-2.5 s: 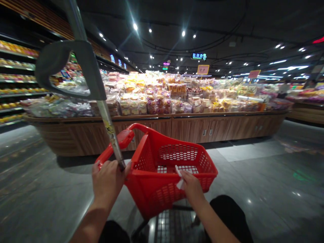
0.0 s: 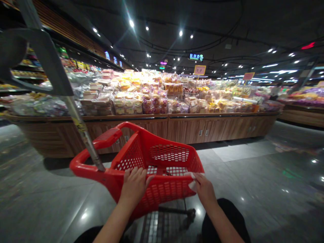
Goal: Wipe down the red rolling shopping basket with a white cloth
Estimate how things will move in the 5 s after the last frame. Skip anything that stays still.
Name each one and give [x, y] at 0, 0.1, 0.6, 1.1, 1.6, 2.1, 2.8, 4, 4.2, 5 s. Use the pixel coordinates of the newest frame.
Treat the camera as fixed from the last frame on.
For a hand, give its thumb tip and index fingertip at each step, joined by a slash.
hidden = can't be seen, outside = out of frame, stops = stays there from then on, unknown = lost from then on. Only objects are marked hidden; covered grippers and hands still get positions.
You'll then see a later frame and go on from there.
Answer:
red shopping cart with flag pole: [152, 171] [151, 171] [151, 170] [150, 170] [149, 170] [147, 169] stops
white cloth: [192, 180] [193, 179] [192, 179] [194, 182] [189, 188] [180, 187] [185, 179] [185, 173] [180, 188] [183, 176]
left hand: [150, 175]/[147, 178] [150, 175]/[146, 178] [150, 175]/[145, 176] [146, 174]/[140, 175] [138, 174]/[132, 173] [174, 184]/[170, 183] [169, 188]/[163, 186] [166, 192]/[161, 189] [164, 194]/[158, 193] [159, 197]/[153, 192]
right hand: [197, 180]/[189, 173] [196, 179]/[189, 173] [196, 180]/[190, 173] [198, 183]/[191, 176] [192, 189]/[186, 180] [186, 197]/[177, 185] [191, 190]/[182, 182] [191, 183]/[183, 176] [187, 198]/[178, 190] [190, 184]/[181, 178]

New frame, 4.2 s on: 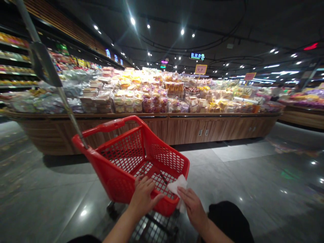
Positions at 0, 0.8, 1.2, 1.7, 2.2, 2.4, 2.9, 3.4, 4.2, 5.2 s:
red shopping cart with flag pole: [143, 167] [143, 167] [143, 169] [143, 168] [144, 169] [144, 170] [143, 171] [144, 173] [151, 168] [151, 167]
white cloth: [179, 187] [182, 176] [181, 173] [177, 178] [177, 180] [170, 190] [170, 191] [172, 193] [178, 193] [169, 187]
left hand: [162, 193]/[156, 192] [157, 196]/[152, 191] [152, 190]/[148, 189] [167, 198]/[163, 204] [162, 204]/[159, 211] [160, 207]/[157, 213] [153, 213]/[152, 220] [149, 219]/[146, 225] [169, 198]/[165, 197] [163, 200]/[158, 206]
right hand: [185, 197]/[177, 189] [189, 183]/[180, 177] [188, 180]/[180, 174] [182, 188]/[173, 181] [183, 191]/[173, 184] [177, 201]/[166, 194] [177, 204]/[166, 197] [180, 205]/[169, 198] [181, 193]/[180, 192] [173, 195]/[167, 192]

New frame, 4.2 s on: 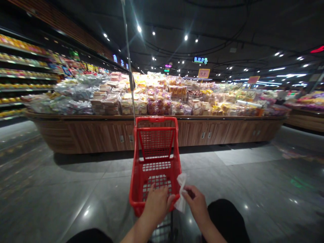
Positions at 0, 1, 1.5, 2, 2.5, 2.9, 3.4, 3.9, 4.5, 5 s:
white cloth: [181, 191] [173, 185] [169, 187] [167, 180] [166, 174] [168, 166] [162, 177] [164, 174] stops
left hand: [173, 196]/[169, 195] [167, 197]/[162, 203] [165, 202]/[158, 205] [160, 204]/[152, 204] [156, 205]/[146, 206] [150, 200]/[142, 204] [160, 189]/[158, 194] [152, 194]/[150, 198] [148, 196]/[145, 201] [145, 196]/[142, 203]
right hand: [184, 192]/[183, 190] [177, 192]/[171, 189] [173, 198]/[166, 194] [171, 190]/[165, 189] [169, 182]/[163, 181] [170, 171]/[166, 167] [164, 184]/[159, 184] [163, 186]/[157, 178] [165, 182]/[157, 175] [166, 180]/[158, 172]

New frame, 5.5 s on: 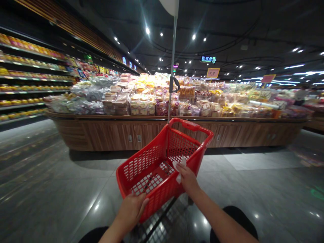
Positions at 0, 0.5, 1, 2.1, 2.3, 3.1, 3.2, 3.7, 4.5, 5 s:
red shopping cart with flag pole: [164, 169] [163, 169] [163, 169] [158, 170] [156, 171] [155, 171] [155, 170] [157, 169] [155, 171] [155, 172]
white cloth: [180, 167] [179, 168] [176, 166] [186, 164] [194, 160] [191, 162] [185, 164] [204, 158] [213, 156] [198, 164]
left hand: [147, 199]/[144, 204] [142, 197]/[140, 201] [157, 180]/[155, 178] [150, 181]/[148, 185] [147, 182]/[145, 186] [153, 179]/[149, 174] [165, 175]/[162, 168] [174, 169]/[171, 173] stops
right hand: [182, 173]/[174, 165] [183, 173]/[175, 164] [177, 174]/[170, 165] [189, 173]/[180, 162] [197, 170]/[189, 157] [193, 172]/[184, 161] [187, 176]/[177, 164] [205, 166]/[201, 161] [216, 165]/[212, 161] [194, 158]/[192, 160]

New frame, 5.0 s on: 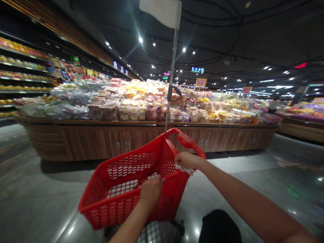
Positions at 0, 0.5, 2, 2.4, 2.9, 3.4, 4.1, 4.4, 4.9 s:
white cloth: [186, 169] [187, 170] [193, 171] [193, 176] [198, 165] [192, 167] [170, 173] [191, 172] [190, 166]
left hand: [162, 179]/[159, 182] [158, 178]/[155, 182] [169, 173]/[164, 178] [170, 176]/[163, 179] [166, 176]/[160, 180] [164, 178]/[157, 181] [164, 178]/[158, 181] [162, 178]/[156, 182] [156, 180]/[151, 182]
right hand: [182, 164]/[180, 166] [182, 160]/[182, 161] [193, 179]/[188, 175] [198, 175]/[198, 173] [201, 161]/[199, 161] [190, 163]/[189, 166] [169, 170]/[173, 173] [185, 169]/[187, 171] [194, 169]/[192, 170]

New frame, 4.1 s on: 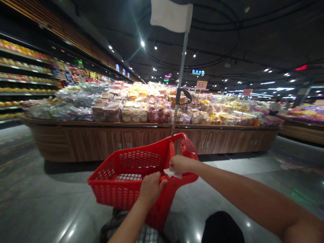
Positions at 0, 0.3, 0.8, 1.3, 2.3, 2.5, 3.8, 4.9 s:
red shopping cart with flag pole: [144, 178] [143, 177] [142, 176] [142, 177] [148, 173] [148, 172] [145, 174] [144, 174]
white cloth: [173, 173] [192, 172] [192, 167] [190, 180] [183, 182] [189, 165] [170, 157] [171, 162]
left hand: [166, 178]/[160, 181] [165, 179]/[159, 182] [159, 180]/[154, 182] [152, 181]/[149, 182] [178, 186]/[170, 190] [174, 188]/[165, 191] [170, 191]/[166, 184] [170, 192]/[165, 189]
right hand: [171, 170]/[175, 173] [187, 169]/[189, 171] [195, 169]/[194, 171] [194, 178]/[192, 180] [186, 174]/[186, 176] [189, 165]/[189, 167] [177, 164]/[169, 169] [173, 159]/[169, 164]

